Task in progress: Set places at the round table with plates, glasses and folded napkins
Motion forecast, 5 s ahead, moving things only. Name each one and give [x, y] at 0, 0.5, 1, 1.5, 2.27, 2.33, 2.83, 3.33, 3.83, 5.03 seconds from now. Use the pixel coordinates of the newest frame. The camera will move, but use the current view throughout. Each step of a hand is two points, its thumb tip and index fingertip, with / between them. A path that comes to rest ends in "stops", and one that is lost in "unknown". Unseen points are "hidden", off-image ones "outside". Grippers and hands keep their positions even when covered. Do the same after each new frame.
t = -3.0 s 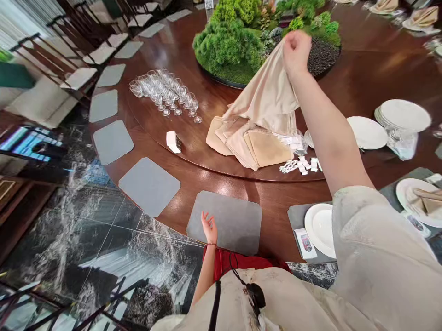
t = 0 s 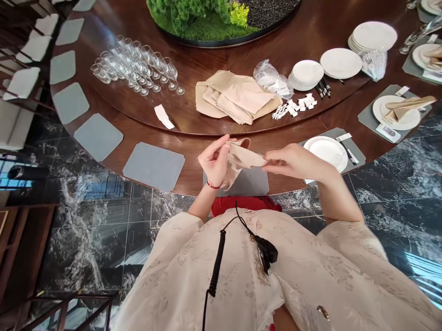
beige cloth napkin: [240, 160] [266, 152] [280, 87] [240, 153] [240, 160] [240, 161] [242, 163] [243, 167] [239, 164] [240, 172]
left hand: [226, 142]/[228, 133] [220, 123]/[217, 118] [227, 77]/[228, 76] [231, 186]/[232, 187] [228, 184]/[229, 183] [228, 184]/[229, 183] [231, 186]/[230, 187] [232, 189]/[228, 191] [223, 176]/[220, 178] [226, 183]/[223, 186]
right hand: [259, 166]/[272, 167] [305, 124]/[317, 121] [337, 71]/[332, 75] [263, 182]/[263, 186] [263, 181]/[262, 184] [263, 182]/[262, 184] [260, 181]/[263, 187] [263, 187]/[267, 187] [259, 175]/[262, 176] [257, 181]/[260, 182]

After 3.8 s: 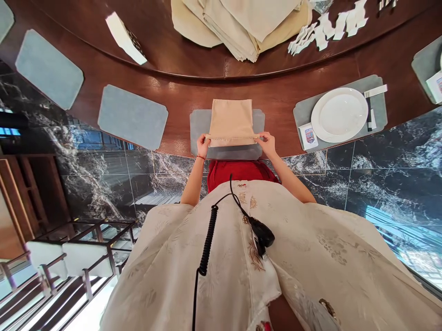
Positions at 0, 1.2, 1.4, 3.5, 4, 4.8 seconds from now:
beige cloth napkin: [231, 123] [232, 133] [230, 134] [268, 157] [291, 157] [272, 145]
left hand: [212, 136]/[209, 139] [216, 145]/[212, 147] [212, 137]/[208, 140] [262, 148]/[265, 146] [288, 153]/[288, 139] [272, 140]/[268, 141]

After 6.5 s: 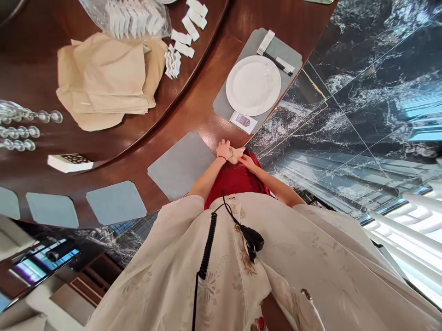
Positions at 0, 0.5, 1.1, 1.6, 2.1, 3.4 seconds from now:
beige cloth napkin: [235, 154] [240, 156] [251, 111] [255, 85] [251, 91] hidden
left hand: [230, 150]/[231, 145] [234, 166]/[236, 145] [251, 114]/[251, 108] [251, 85]/[253, 77] [229, 141]/[226, 133] [161, 224]/[161, 225]

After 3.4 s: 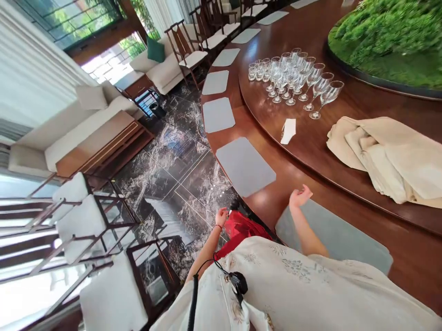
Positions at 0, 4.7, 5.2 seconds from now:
left hand: [227, 206]/[226, 206] outside outside

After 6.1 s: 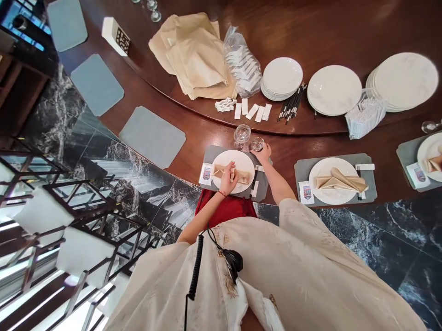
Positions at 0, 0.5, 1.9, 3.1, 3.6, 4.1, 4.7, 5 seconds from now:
slim stemmed glass: [258, 145] [243, 139] stops
round wooden turntable: [290, 23] [290, 23] [290, 23] outside outside outside outside outside
left hand: [239, 174]/[232, 160] [174, 184]/[172, 178] [141, 145]/[145, 144] [151, 80]/[158, 87] unknown
right hand: [252, 151]/[260, 143] [254, 162]/[270, 158] [234, 178]/[239, 182] [226, 121]/[226, 121] [208, 120]/[209, 119] [180, 105]/[178, 109] [173, 98]/[174, 101] [225, 108]/[224, 110]

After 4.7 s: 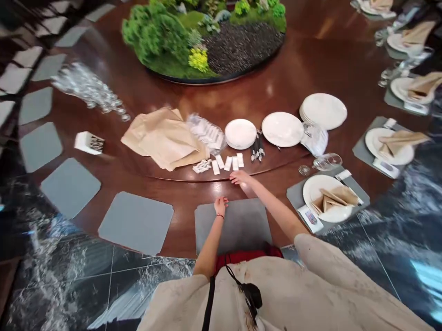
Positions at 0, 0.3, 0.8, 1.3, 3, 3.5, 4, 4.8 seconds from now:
large white dinner plate: [282, 129] [282, 129] [269, 132] [251, 179] [232, 229] stops
small white plate: [240, 131] [240, 131] [240, 131] [240, 131] [240, 131] hidden hidden [235, 248]
left hand: [224, 194]/[224, 198] [217, 193]/[217, 197] [216, 201]/[217, 204] [215, 205]/[218, 207] [214, 228]/[210, 225] unknown
right hand: [230, 174]/[232, 176] [273, 152]/[273, 154] [271, 153]/[272, 153] [260, 183]/[261, 179] [255, 223]/[255, 222] [254, 227]/[255, 227] [255, 226]/[255, 226] [254, 222]/[255, 221]

